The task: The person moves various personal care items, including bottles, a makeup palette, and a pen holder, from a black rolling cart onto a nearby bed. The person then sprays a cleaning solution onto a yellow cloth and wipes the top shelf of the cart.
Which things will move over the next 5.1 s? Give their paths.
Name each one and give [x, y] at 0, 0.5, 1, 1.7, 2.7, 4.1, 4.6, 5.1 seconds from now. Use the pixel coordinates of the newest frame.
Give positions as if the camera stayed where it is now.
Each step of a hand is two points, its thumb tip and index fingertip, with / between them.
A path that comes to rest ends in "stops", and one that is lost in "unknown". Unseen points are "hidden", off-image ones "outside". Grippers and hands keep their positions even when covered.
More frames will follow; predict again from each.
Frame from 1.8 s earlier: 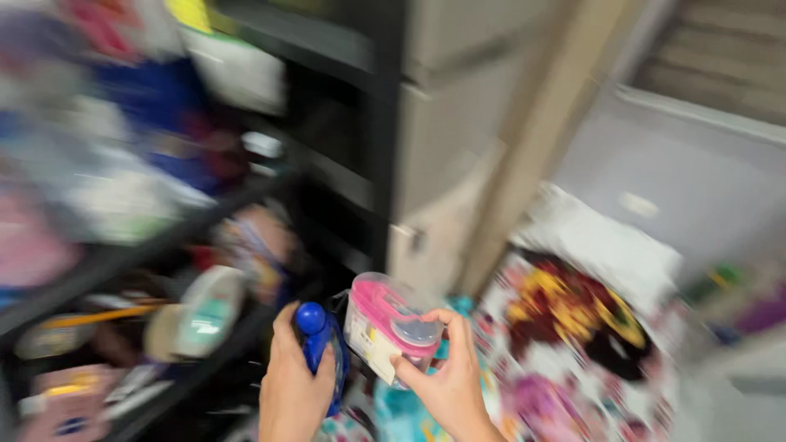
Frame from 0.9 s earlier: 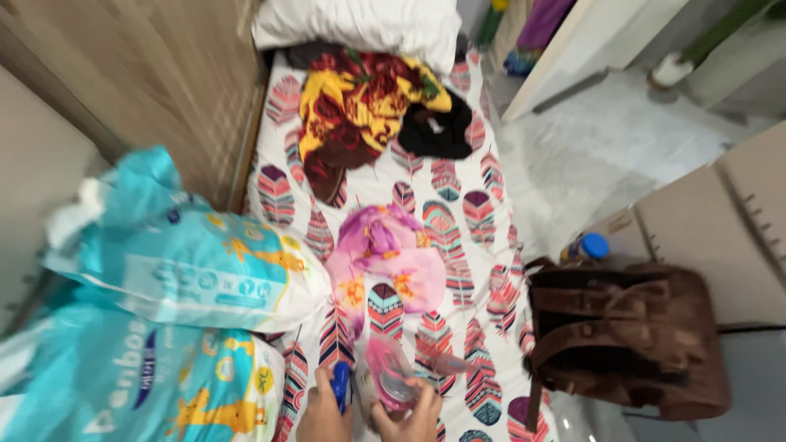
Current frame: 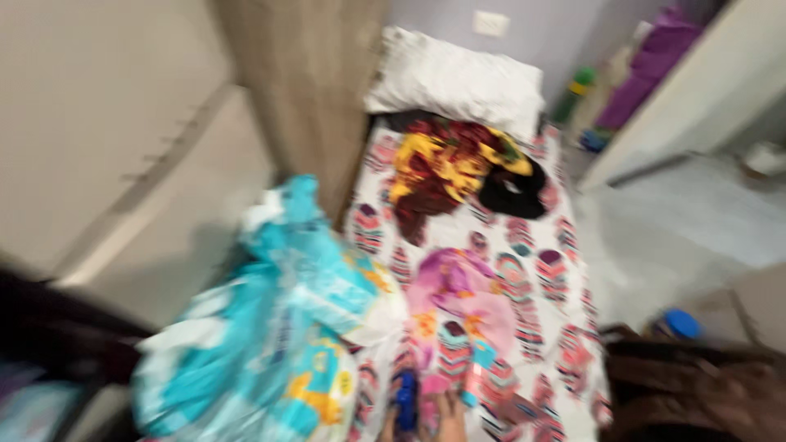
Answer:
left hand: [395, 413]/[390, 376] [262, 393]/[244, 353] outside outside outside outside outside outside
right hand: [422, 419]/[426, 390] [240, 380]/[224, 357] outside outside unknown

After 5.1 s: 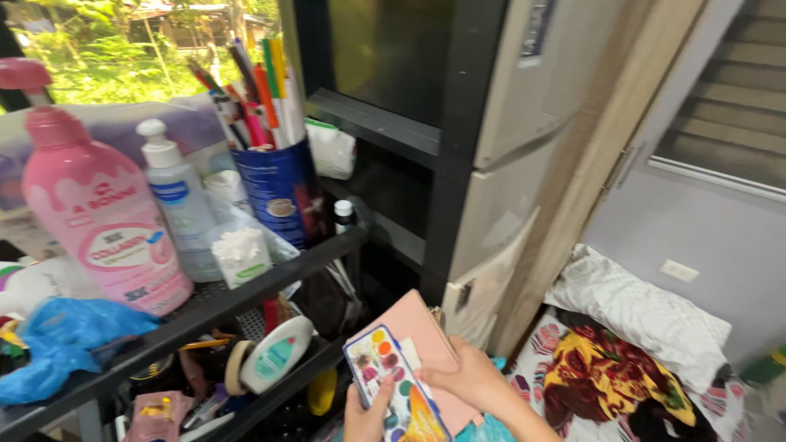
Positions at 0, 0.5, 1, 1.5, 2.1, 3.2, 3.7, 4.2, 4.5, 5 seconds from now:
watercolor paint palette: [395, 390] [472, 423] outside outside outside outside outside outside outside outside
pink wallet: [420, 356] [480, 407] [577, 433] outside outside outside outside outside outside outside
left hand: [390, 376]/[381, 369] [455, 418]/[448, 407] [551, 441]/[512, 423] outside outside outside outside outside outside outside
right hand: [422, 374]/[438, 349] outside/[497, 408] outside/[602, 441] outside outside outside outside outside outside outside

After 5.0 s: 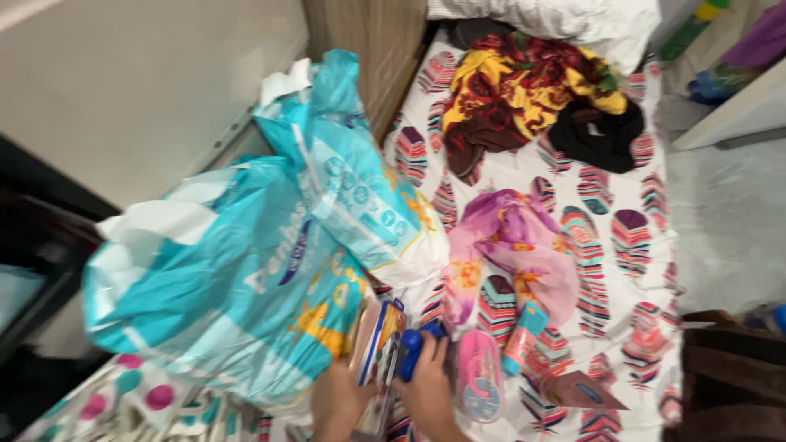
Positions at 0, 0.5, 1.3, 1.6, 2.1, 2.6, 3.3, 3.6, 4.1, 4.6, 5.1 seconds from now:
blue bottle: [420, 346] [427, 344] hidden hidden hidden hidden hidden hidden hidden hidden [478, 391]
watercolor paint palette: [383, 356] [403, 334] hidden hidden hidden hidden hidden hidden hidden hidden [408, 375]
pink wallet: [362, 341] [388, 314] hidden hidden hidden hidden hidden hidden hidden hidden hidden
left hand: [380, 390]/[350, 378] [365, 349]/[370, 304] [240, 413]/[232, 357] outside unknown
right hand: [396, 383]/[425, 335] [416, 380]/[437, 321] [326, 385]/[310, 343] outside unknown

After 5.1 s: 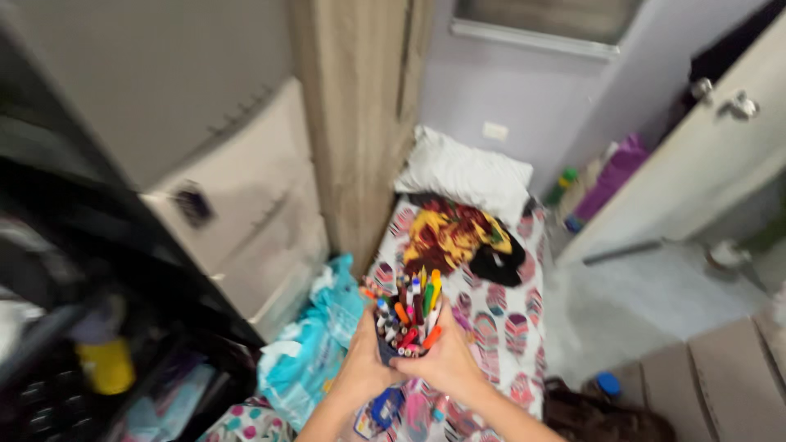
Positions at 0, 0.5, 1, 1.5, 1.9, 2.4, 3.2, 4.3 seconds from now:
blue pen holder with pens and pencils: [405, 334] [440, 370] [436, 387] [442, 391] [444, 392] hidden hidden hidden
left hand: [414, 370]/[377, 296] [410, 419]/[389, 367] [422, 415]/[411, 374] [414, 436]/[404, 391] [417, 436]/[405, 385] [387, 394]/[363, 345] [109, 422]/[65, 332] unknown
right hand: [395, 363]/[422, 294] [430, 388]/[462, 350] [426, 401]/[453, 374] [428, 410]/[460, 381] [446, 420]/[482, 383] [422, 370]/[408, 337] [184, 383]/[129, 325] unknown

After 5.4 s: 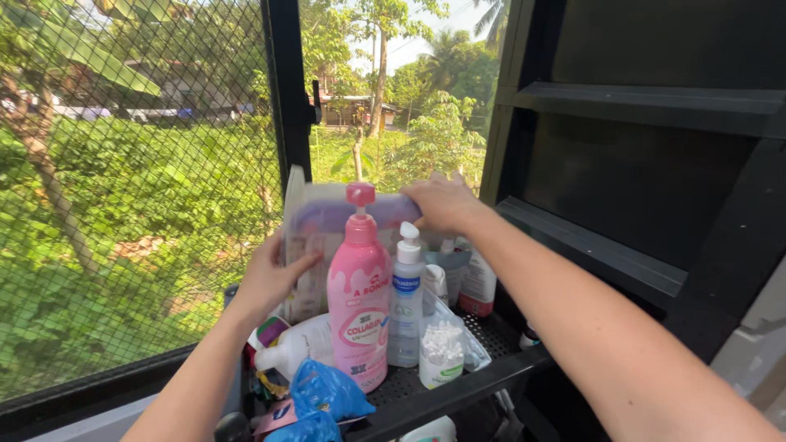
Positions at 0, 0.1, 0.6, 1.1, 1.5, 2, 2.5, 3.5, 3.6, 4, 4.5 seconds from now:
plastic packets with purple and green contents: [362, 239] [360, 226] [345, 137] [353, 33] [525, 37] [571, 259] [723, 326] outside outside outside outside
pink pump lotion bottle: [360, 301] [360, 301] [360, 301] [360, 301] [394, 313] [420, 412] hidden hidden hidden hidden hidden
left hand: [317, 258]/[306, 232] [315, 235]/[303, 217] [276, 145]/[260, 121] outside outside [520, 255]/[469, 226] [687, 319]/[640, 284] outside outside outside outside
right hand: [409, 234]/[401, 198] [408, 224]/[406, 186] [418, 161]/[457, 74] [480, 100]/[525, 49] [692, 129]/[716, 86] [691, 317]/[746, 267] outside outside outside outside outside

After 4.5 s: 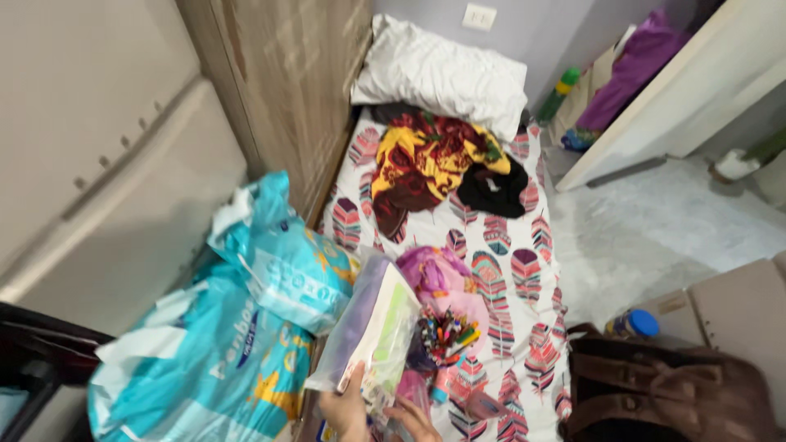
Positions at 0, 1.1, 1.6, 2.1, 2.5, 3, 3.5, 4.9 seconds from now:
pink wallet: hidden [339, 359] [333, 377] [324, 392] [324, 392] [324, 392] [324, 392] hidden
plastic packets with purple and green contents: [372, 338] [389, 330] [389, 330] [383, 325] [384, 316] [382, 327] [392, 326] hidden
left hand: [360, 364]/[346, 363] [364, 433]/[353, 411] outside/[348, 416] outside/[369, 408] [371, 432]/[353, 391] [376, 431]/[356, 394] outside/[322, 402] unknown
right hand: [397, 431]/[387, 410] outside outside [368, 418]/[371, 418] [376, 405]/[379, 397] [376, 410]/[359, 382] [388, 402]/[385, 339] unknown

